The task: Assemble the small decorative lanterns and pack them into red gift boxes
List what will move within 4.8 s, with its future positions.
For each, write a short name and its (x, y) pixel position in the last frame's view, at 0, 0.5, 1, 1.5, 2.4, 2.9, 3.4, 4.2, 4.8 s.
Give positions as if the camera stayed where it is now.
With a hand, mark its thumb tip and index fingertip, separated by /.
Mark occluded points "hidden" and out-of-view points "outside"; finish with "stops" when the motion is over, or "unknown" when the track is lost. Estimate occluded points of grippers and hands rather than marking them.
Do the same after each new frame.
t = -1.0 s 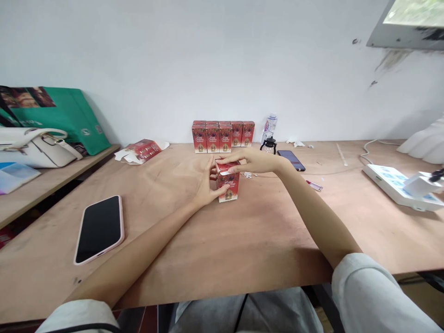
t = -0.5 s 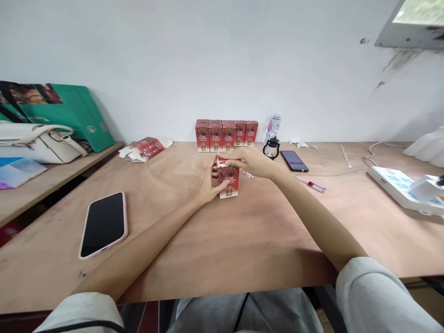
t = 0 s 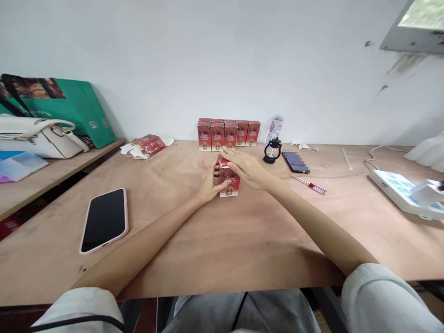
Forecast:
red gift box: (230, 179) (230, 177) (231, 178) (230, 176) (244, 139) stops
small black lantern: (273, 151) (273, 151) (273, 151) (273, 151) (273, 151) (267, 152) (252, 158) (221, 171) (226, 174)
left hand: (230, 180)/(219, 153) (231, 181)/(219, 153) (231, 180)/(222, 155) (231, 180)/(222, 156) (227, 186)/(225, 177) unknown
right hand: (229, 164)/(218, 152) (235, 161)/(228, 158) (239, 164)/(227, 164) (233, 180)/(234, 151) (244, 140)/(249, 127) (262, 142)/(264, 131) unknown

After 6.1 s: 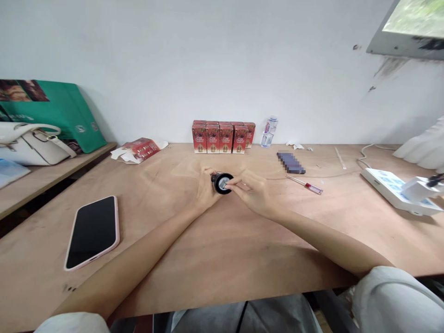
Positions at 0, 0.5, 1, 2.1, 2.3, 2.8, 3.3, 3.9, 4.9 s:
silver button battery: hidden hidden hidden (227, 175) (222, 181) (220, 183) hidden hidden hidden
silver button battery: hidden hidden hidden hidden hidden hidden hidden (246, 179) (221, 180)
right hand: (228, 184)/(229, 187) (229, 188)/(221, 192) (252, 165)/(247, 165) (226, 175)/(227, 177) (220, 183)/(221, 181) (224, 182)/(216, 184) (252, 179)/(248, 183) (251, 184)/(250, 189) (223, 181)/(222, 185)

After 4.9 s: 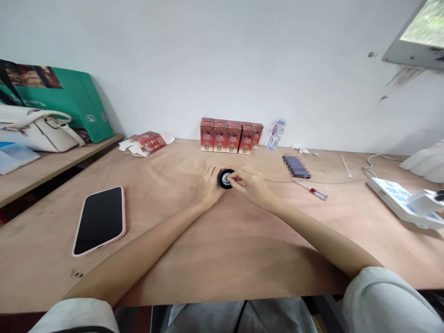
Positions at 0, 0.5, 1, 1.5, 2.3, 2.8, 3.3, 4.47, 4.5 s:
white battery cover: (247, 175) (247, 175) (247, 175) (247, 175) (244, 163) (232, 172) (230, 175) (228, 179) (228, 179)
right hand: (231, 180)/(229, 183) (229, 180)/(231, 179) (233, 181)/(235, 180) (247, 160)/(249, 165) (241, 167)/(243, 161) (233, 176)/(232, 171) (232, 175)/(231, 174) stops

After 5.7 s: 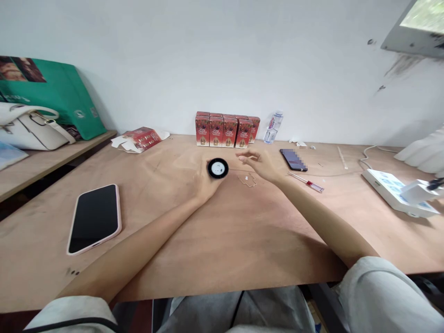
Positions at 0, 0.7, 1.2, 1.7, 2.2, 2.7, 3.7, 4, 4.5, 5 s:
small black lantern: (217, 168) (214, 170) (217, 166) (223, 169) (224, 170) (224, 170) (225, 170) (226, 172) (227, 173) (227, 175)
white battery cover: (218, 168) (208, 159) (217, 163) (226, 168) (227, 169) (227, 169) (227, 170) (229, 171) (230, 173) (235, 180)
left hand: (226, 172)/(213, 163) (218, 163)/(206, 156) (226, 170)/(212, 155) (230, 174)/(222, 160) (230, 175)/(223, 160) (231, 175)/(225, 161) (231, 174)/(225, 161) (232, 176)/(226, 162) (231, 177)/(229, 165) (229, 179)/(232, 168)
right hand: (238, 161)/(235, 161) (250, 178)/(250, 181) (247, 175)/(247, 177) (230, 171)/(229, 176) (232, 172)/(232, 178) (233, 173)/(232, 177) (232, 171)/(231, 173) (231, 171)/(232, 175) (227, 175)/(234, 178) (231, 164)/(233, 165)

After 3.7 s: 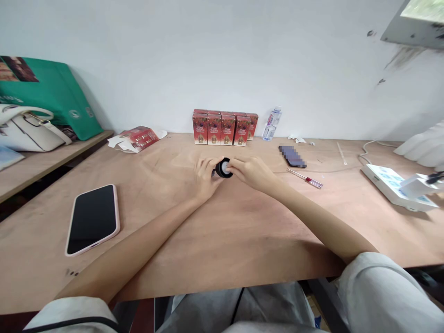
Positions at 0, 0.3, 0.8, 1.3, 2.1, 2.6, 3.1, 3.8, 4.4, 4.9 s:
small black lantern: (223, 168) (224, 170) (225, 171) (226, 173) (229, 163) (219, 165) (216, 162) (216, 165) (219, 167) (223, 169)
white battery cover: (225, 167) (227, 169) (228, 171) (233, 178) hidden hidden hidden hidden hidden hidden
thin wire lantern handle: (246, 178) (246, 178) (246, 178) (246, 178) (246, 178) (243, 178) (242, 177) (245, 165) (247, 154) (241, 164)
left hand: (229, 172)/(223, 159) (230, 174)/(224, 160) (229, 175)/(227, 163) (227, 176)/(230, 166) (232, 176)/(226, 155) (216, 167)/(207, 159) (200, 153)/(203, 164) (202, 162)/(204, 162) (200, 161)/(206, 163) (203, 159)/(209, 164)
right hand: (230, 169)/(229, 171) (229, 169)/(230, 172) (224, 173)/(232, 176) (229, 162)/(231, 163) (235, 152)/(240, 154) (246, 185)/(247, 182) (247, 177)/(243, 176) (248, 163)/(248, 163) (245, 140)/(256, 152) (237, 149)/(244, 159)

